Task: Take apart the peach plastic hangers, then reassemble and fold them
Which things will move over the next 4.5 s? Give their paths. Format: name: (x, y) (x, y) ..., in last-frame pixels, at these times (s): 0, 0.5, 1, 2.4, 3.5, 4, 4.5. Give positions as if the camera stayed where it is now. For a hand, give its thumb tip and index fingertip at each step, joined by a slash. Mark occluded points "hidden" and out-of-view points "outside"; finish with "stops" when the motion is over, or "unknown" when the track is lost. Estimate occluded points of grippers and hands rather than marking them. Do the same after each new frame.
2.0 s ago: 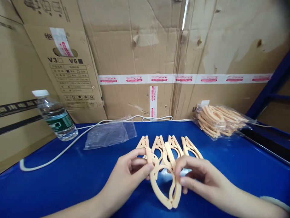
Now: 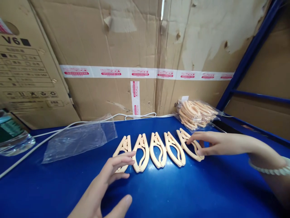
peach folding plastic hanger: (190, 145) (190, 147) (181, 144) (169, 124) stops
peach folding plastic hanger: (174, 149) (174, 149) (166, 145) (157, 123) (158, 125) stops
peach folding plastic hanger: (158, 150) (158, 150) (151, 147) (146, 125) stops
peach folding plastic hanger: (141, 153) (141, 153) (134, 150) (135, 127) stops
peach folding plastic hanger: (122, 152) (122, 152) (118, 151) (122, 128) stops
clear plastic bag: (81, 139) (81, 139) (81, 139) (74, 140) (150, 174) (150, 194) (151, 194)
left hand: (130, 191)/(132, 162) (134, 199)/(143, 167) (142, 214)/(144, 162) (106, 140)/(109, 138) (123, 202)/(129, 214) (118, 136)/(114, 132) (125, 144)/(121, 137)
right hand: (198, 153)/(186, 145) (186, 160)/(173, 137) (163, 184)/(150, 151) (156, 141)/(150, 141) (158, 130)/(155, 132) (156, 143)/(157, 143) (157, 134)/(162, 139)

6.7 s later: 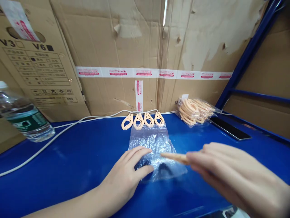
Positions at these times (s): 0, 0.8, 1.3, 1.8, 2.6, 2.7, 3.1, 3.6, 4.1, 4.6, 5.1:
peach folding plastic hanger: (159, 119) (159, 119) (159, 119) (168, 121) (162, 169) (153, 153) (138, 141) (137, 138) stops
peach folding plastic hanger: (149, 120) (149, 120) (149, 120) (149, 120) (149, 120) (149, 120) (149, 120) (149, 120) (149, 120) (159, 121) (181, 132)
left hand: (139, 166)/(153, 168) (143, 169)/(154, 170) (139, 169)/(154, 170) (141, 168)/(155, 164) (144, 169)/(156, 156) (144, 169)/(156, 156) (141, 167)/(152, 152) (141, 169)/(153, 153) (140, 165)/(152, 158) (140, 166)/(151, 164) (137, 166)/(154, 155)

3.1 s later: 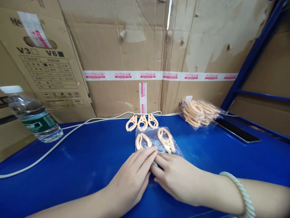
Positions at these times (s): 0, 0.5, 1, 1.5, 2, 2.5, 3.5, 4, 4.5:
peach folding plastic hanger: (153, 122) (153, 122) (153, 122) (163, 123) (188, 134) (167, 140) (165, 137) stops
peach folding plastic hanger: (142, 123) (142, 123) (142, 123) (142, 123) (142, 123) (142, 123) (143, 123) (161, 118) (172, 161)
clear plastic bag: (157, 153) (158, 155) (162, 157) (161, 156) (163, 157) (159, 155) (164, 155) (162, 154) (160, 153)
left hand: (147, 169)/(158, 154) (147, 171)/(159, 155) (147, 167)/(158, 160) (146, 168)/(158, 166) (143, 168)/(161, 157) (139, 172)/(161, 152) (143, 174)/(163, 161) (138, 178)/(161, 160) (140, 172)/(160, 153)
right hand: (153, 179)/(150, 170) (165, 194)/(154, 173) (156, 121)/(144, 118) (170, 123)/(165, 122) (204, 133)/(196, 131) (166, 160)/(166, 161) (147, 122)/(143, 121) (173, 116)/(168, 117) (183, 178)/(169, 170)

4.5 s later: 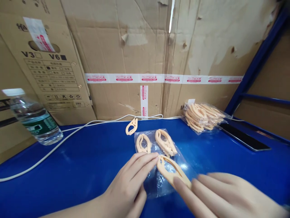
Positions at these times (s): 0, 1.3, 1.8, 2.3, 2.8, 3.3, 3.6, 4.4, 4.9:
peach folding plastic hanger: (174, 173) (143, 145) stops
peach folding plastic hanger: (132, 127) (128, 128) (152, 127) (158, 134) (162, 141) stops
clear plastic bag: (161, 161) (164, 163) (163, 162) (160, 161) (159, 159) (162, 161) (162, 160) (154, 150) (153, 150)
left hand: (139, 182)/(160, 161) (141, 182)/(161, 170) (141, 181)/(162, 169) (141, 178)/(158, 157) (141, 179)/(161, 164) (133, 177)/(151, 170) (142, 174)/(147, 176) (136, 153)/(133, 155) (131, 160)/(139, 163)
right hand: (186, 193)/(170, 181) (132, 125)/(130, 124) (169, 127)/(159, 124) unknown

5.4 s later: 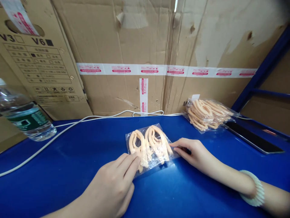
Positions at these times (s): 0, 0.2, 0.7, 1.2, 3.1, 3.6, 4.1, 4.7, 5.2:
clear plastic bag: (150, 149) (150, 149) (149, 143) (167, 138) (213, 105) stops
left hand: (130, 174)/(142, 161) (138, 174)/(141, 161) (125, 166)/(136, 159) (140, 144)/(143, 150) (152, 165)/(164, 156) (137, 171)/(147, 164) (137, 172)/(147, 164) (137, 173)/(147, 165) (139, 176)/(149, 170)
right hand: (174, 148)/(169, 150) (175, 149)/(167, 151) (175, 150)/(168, 154) (196, 124)/(188, 132) (253, 108)/(253, 108) (240, 125)/(241, 122) unknown

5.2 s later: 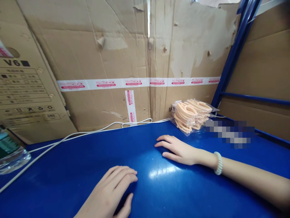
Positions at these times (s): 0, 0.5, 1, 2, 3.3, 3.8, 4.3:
clear plastic bag: (192, 109) (192, 109) (192, 109) (192, 109) (192, 109) (193, 108) (182, 107)
left hand: (128, 192)/(138, 183) (127, 193)/(139, 188) (128, 195)/(137, 190) (127, 193)/(139, 186) (175, 108)/(172, 108) (182, 109)/(179, 109) (175, 107)/(172, 107)
right hand: (164, 155)/(155, 147) (164, 155)/(155, 148) (164, 156)/(154, 148) (164, 155)/(155, 142) (200, 89)/(201, 87) (196, 103)/(197, 104) (184, 107)/(186, 106)

